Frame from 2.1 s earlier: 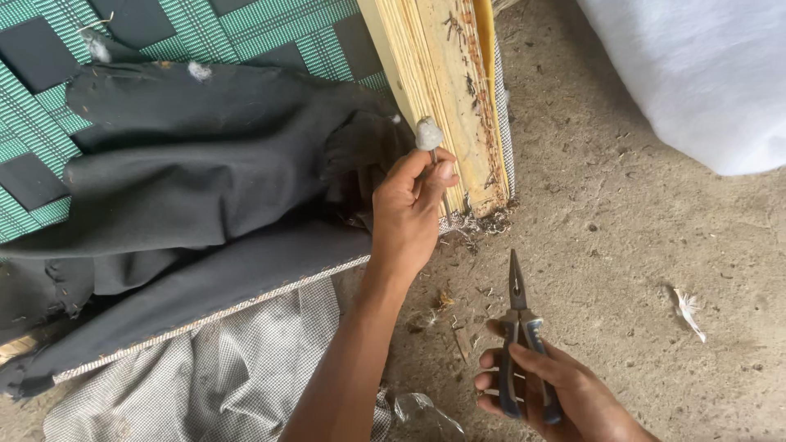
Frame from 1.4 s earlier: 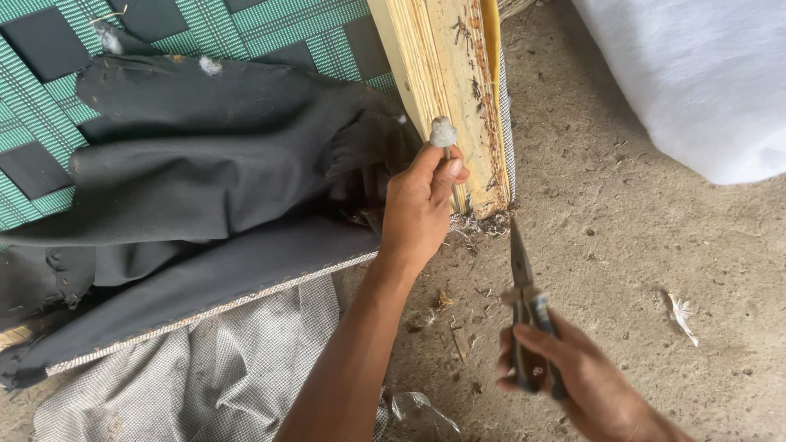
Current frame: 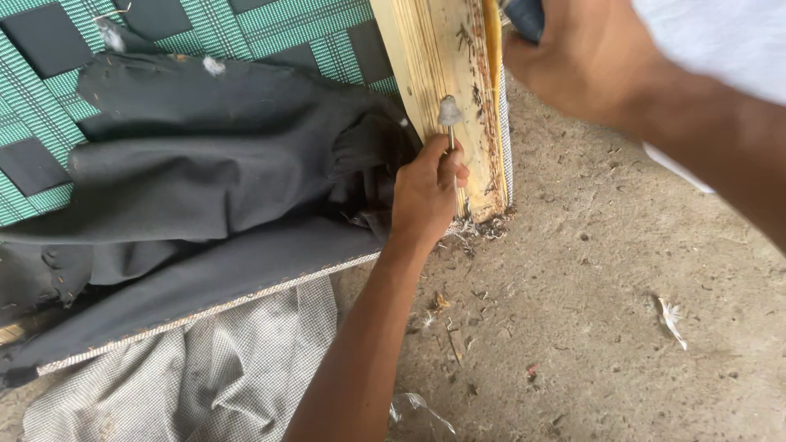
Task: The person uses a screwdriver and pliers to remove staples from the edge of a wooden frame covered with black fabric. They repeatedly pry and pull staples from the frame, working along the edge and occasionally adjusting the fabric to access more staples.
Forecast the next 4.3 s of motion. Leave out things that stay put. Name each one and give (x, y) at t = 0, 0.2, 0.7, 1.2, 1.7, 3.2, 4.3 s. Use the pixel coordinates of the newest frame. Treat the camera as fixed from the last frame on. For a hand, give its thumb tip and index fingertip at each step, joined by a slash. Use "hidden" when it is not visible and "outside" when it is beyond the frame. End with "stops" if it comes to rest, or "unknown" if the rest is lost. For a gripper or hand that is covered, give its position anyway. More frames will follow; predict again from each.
screwdriver with stubby white handle: (452, 140) (451, 144) (444, 140) (449, 142) (451, 147) (387, 197) (391, 193)
needle-nose pliers: (523, 15) (484, 82) (498, 47) (527, 6) outside (554, 224) (543, 210)
left hand: (457, 155)/(460, 159) (459, 160)/(459, 164) (451, 153)/(460, 160) (457, 157)/(463, 165) (460, 164)/(464, 172) (409, 194)/(414, 201) (413, 195)/(418, 205)
right hand: (508, 34)/outside (538, 106)/(467, 65) (543, 89)/(514, 56) (522, 41)/outside (523, 43)/(486, 9) (571, 237)/(560, 243) (558, 214)/(529, 203)

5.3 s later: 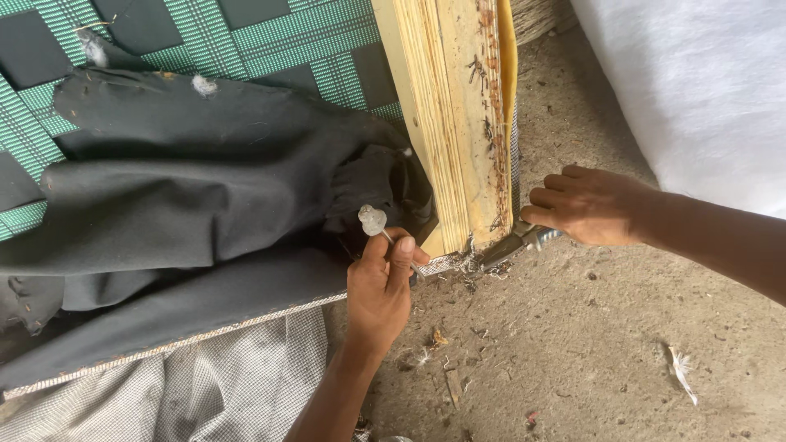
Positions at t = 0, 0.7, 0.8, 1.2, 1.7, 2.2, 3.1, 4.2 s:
screwdriver with stubby white handle: (387, 235) (390, 233) (390, 232) (390, 230) (394, 232) (438, 237) (438, 144) (441, 159)
needle-nose pliers: (531, 237) (548, 253) (551, 252) (535, 247) (539, 256) (541, 314) (493, 342) (507, 376)
left hand: (407, 237)/(415, 246) (412, 234)/(417, 244) (411, 235)/(417, 243) (412, 232)/(418, 242) (415, 234)/(424, 243) (444, 251)/(439, 257) (460, 159)/(424, 149) (453, 166)/(430, 167)
right hand: (557, 220)/(529, 213) (569, 282)/(588, 280) (566, 274)/(585, 274) (551, 268)/(555, 262) (559, 264)/(531, 246) (543, 324)/(508, 325) (500, 353)/(475, 362) (513, 391)/(474, 390)

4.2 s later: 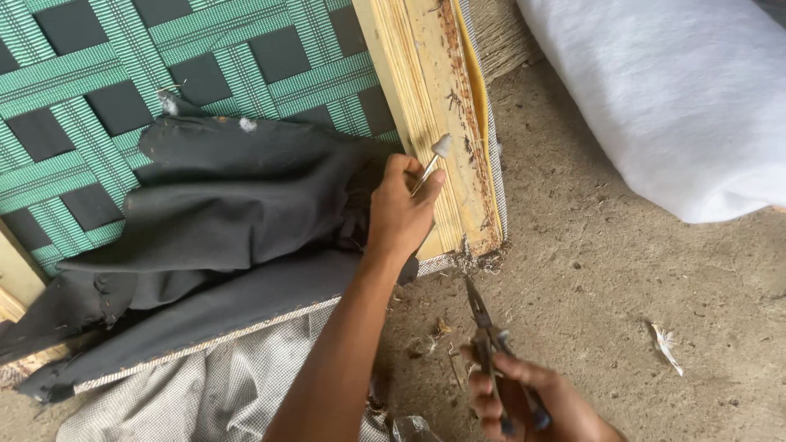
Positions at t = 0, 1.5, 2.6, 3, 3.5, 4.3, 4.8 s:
screwdriver with stubby white handle: (429, 168) (410, 192) (425, 196) (422, 192) (423, 194) (428, 191) (431, 194)
needle-nose pliers: (494, 346) (516, 363) (510, 352) (512, 351) (521, 308) (451, 147) (437, 162)
left hand: (437, 173)/(420, 175) (424, 195)/(421, 193) (439, 201)/(433, 194) (436, 197)/(431, 196) (437, 201)/(433, 196) (438, 201)/(433, 197) (439, 202)/(435, 203)
right hand: (499, 358)/(467, 361) (519, 404)/(520, 379) (510, 385)/(519, 385) (512, 383)/(520, 385) (509, 335)/(524, 342) (505, 159)/(434, 134) (479, 106)/(457, 83)

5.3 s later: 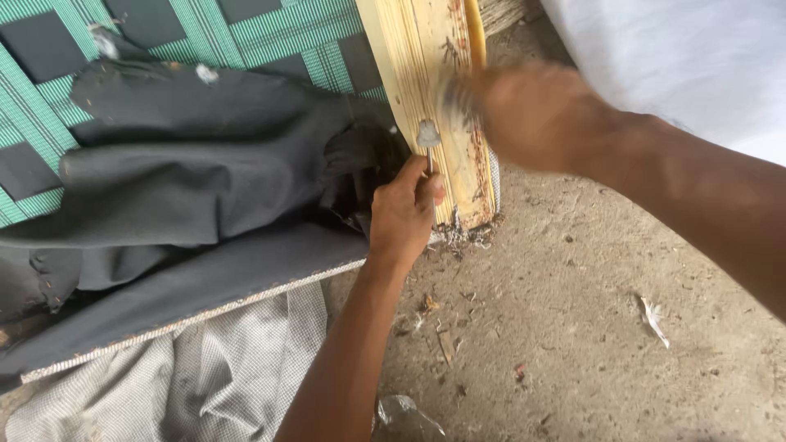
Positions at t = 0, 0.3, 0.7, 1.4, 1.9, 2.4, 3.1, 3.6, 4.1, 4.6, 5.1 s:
screwdriver with stubby white handle: (429, 158) (462, 253) (405, 180) (426, 162) (432, 155) (432, 154) (433, 154) (434, 156) (460, 245) (410, 183) (438, 167)
needle-nose pliers: (457, 98) (492, 118) (530, 212) (491, 105) (528, 59) (458, 101) (462, 73) (463, 57) (518, 168) (561, 271) (555, 241)
left hand: (437, 175)/(435, 171) (457, 231)/(468, 233) (419, 187)/(421, 187) (439, 173)/(433, 172) (442, 175)/(434, 176) (441, 170)/(437, 173) (440, 171)/(440, 174) (440, 174)/(439, 177) (450, 238)/(456, 237) (425, 190)/(431, 188) (449, 181)/(449, 176)
right hand: (517, 93)/(475, 83) (519, 163)/(500, 137) (522, 252)/(542, 255) (495, 145)/(502, 78) (474, 50)/(485, 56) (503, 116)/(438, 89) unknown

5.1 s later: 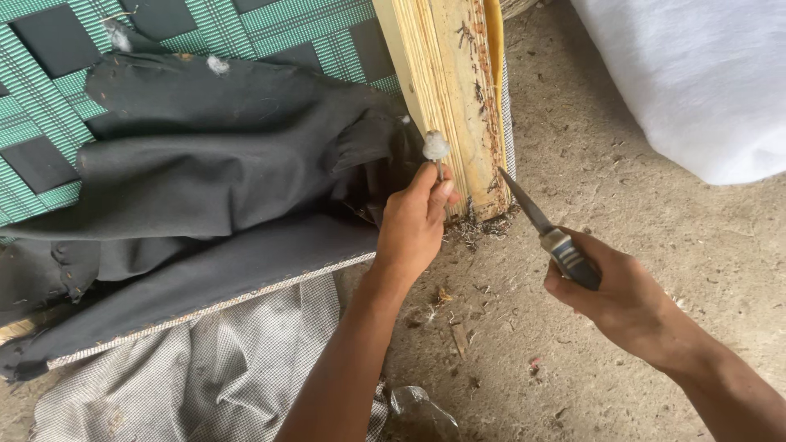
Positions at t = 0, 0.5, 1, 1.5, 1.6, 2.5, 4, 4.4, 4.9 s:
screwdriver with stubby white handle: (440, 168) (446, 156) (418, 161) (423, 163) (420, 164) (417, 166) (357, 178) (385, 167) (381, 176)
needle-nose pliers: (558, 243) (475, 114) (523, 178) (497, 91) (505, 62) (480, 50) (561, 297) (524, 318) (495, 336)
left hand: (451, 182)/(451, 177) (454, 176)/(454, 181) (430, 174)/(431, 172) (431, 180)/(431, 183) (431, 179)/(431, 182) (427, 183)/(429, 188) (375, 191)/(392, 194) (403, 195)/(397, 192) (380, 186)/(366, 190)
right hand: (540, 282)/(555, 279) (510, 130)/(476, 72) (514, 220)/(523, 156) (499, 142)/(500, 77) (500, 112)/(492, 68) (495, 102)/(451, 72) (552, 332)/(561, 294) (516, 351)/(517, 308) (492, 374)/(495, 334)

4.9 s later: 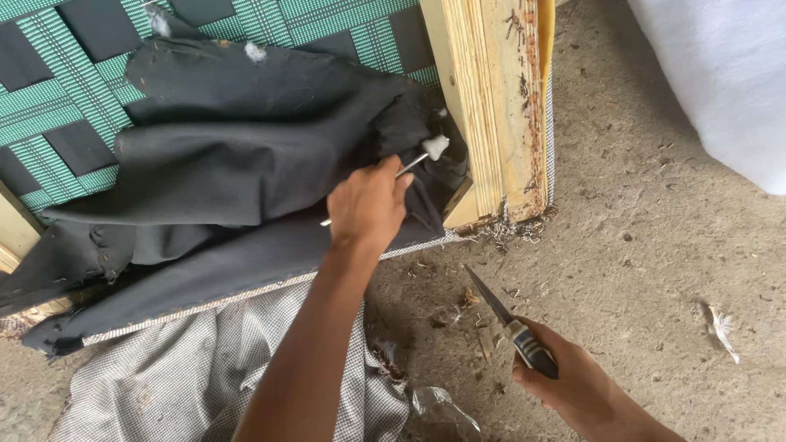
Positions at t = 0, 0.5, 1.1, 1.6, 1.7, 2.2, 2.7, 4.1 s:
screwdriver with stubby white handle: (409, 166) (436, 153) (444, 162) (451, 163) (450, 167) (445, 162) (444, 204) (425, 168)
needle-nose pliers: (519, 335) (530, 334) (532, 331) (556, 59) (464, 134) (525, 51) (464, 167) (510, 340)
left hand: (408, 176)/(393, 180) (447, 161)/(461, 164) (454, 171)/(455, 173) (458, 176)/(457, 178) (458, 175)/(455, 181) (452, 176)/(452, 182) (449, 214)/(451, 210) (441, 187)/(427, 194)
right hand: (515, 373)/(519, 333) (521, 367)/(528, 336) (520, 364)/(523, 340) (529, 116)/(504, 34) (503, 105)/(444, 54) (538, 80)/(492, 46) (519, 181)/(466, 142) (512, 379)/(509, 338)

